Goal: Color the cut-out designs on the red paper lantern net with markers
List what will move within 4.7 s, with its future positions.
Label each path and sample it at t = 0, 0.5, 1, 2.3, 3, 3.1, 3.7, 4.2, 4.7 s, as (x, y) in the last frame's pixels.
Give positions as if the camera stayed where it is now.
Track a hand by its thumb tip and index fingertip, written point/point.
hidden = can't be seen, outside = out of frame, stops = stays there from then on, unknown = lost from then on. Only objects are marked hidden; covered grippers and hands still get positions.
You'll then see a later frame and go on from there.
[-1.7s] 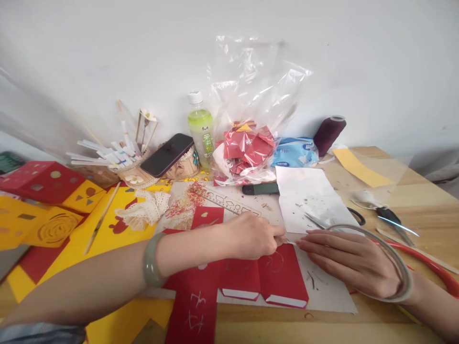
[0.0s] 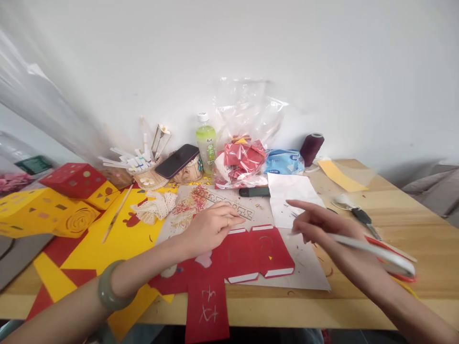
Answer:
red paper lantern net: (222, 257) (217, 264) (218, 258) (217, 198) (217, 222) (219, 222) (227, 207) stops
white double-sided tape roll: (373, 253) (358, 264) (377, 299) hidden (303, 340) (308, 336) (285, 265) (283, 267) (277, 255)
left hand: (228, 223)/(247, 225) (227, 227)/(240, 222) (200, 237)/(200, 213) (186, 222)/(187, 220) (199, 314)/(212, 285) (206, 313)/(217, 281) (237, 294)/(233, 255) (230, 298)/(233, 263) (228, 292)/(230, 262)
right hand: (298, 221)/(284, 208) (291, 238)/(287, 223) (317, 269)/(310, 257) unknown

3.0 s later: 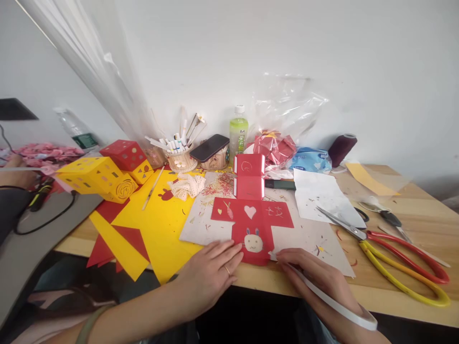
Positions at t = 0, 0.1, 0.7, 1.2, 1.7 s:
red paper lantern net: (250, 204) (251, 204) (259, 192) stops
white double-sided tape roll: (337, 301) (341, 300) (317, 245) (315, 247) (307, 238)
left hand: (233, 275)/(245, 254) (238, 276)/(247, 253) (266, 266)/(262, 235) (260, 268)/(262, 241) (258, 264)/(259, 240)
right hand: (286, 267)/(277, 263) (288, 265)/(281, 262) (272, 233)/(272, 235) (270, 232)/(270, 236) (267, 232)/(268, 236)

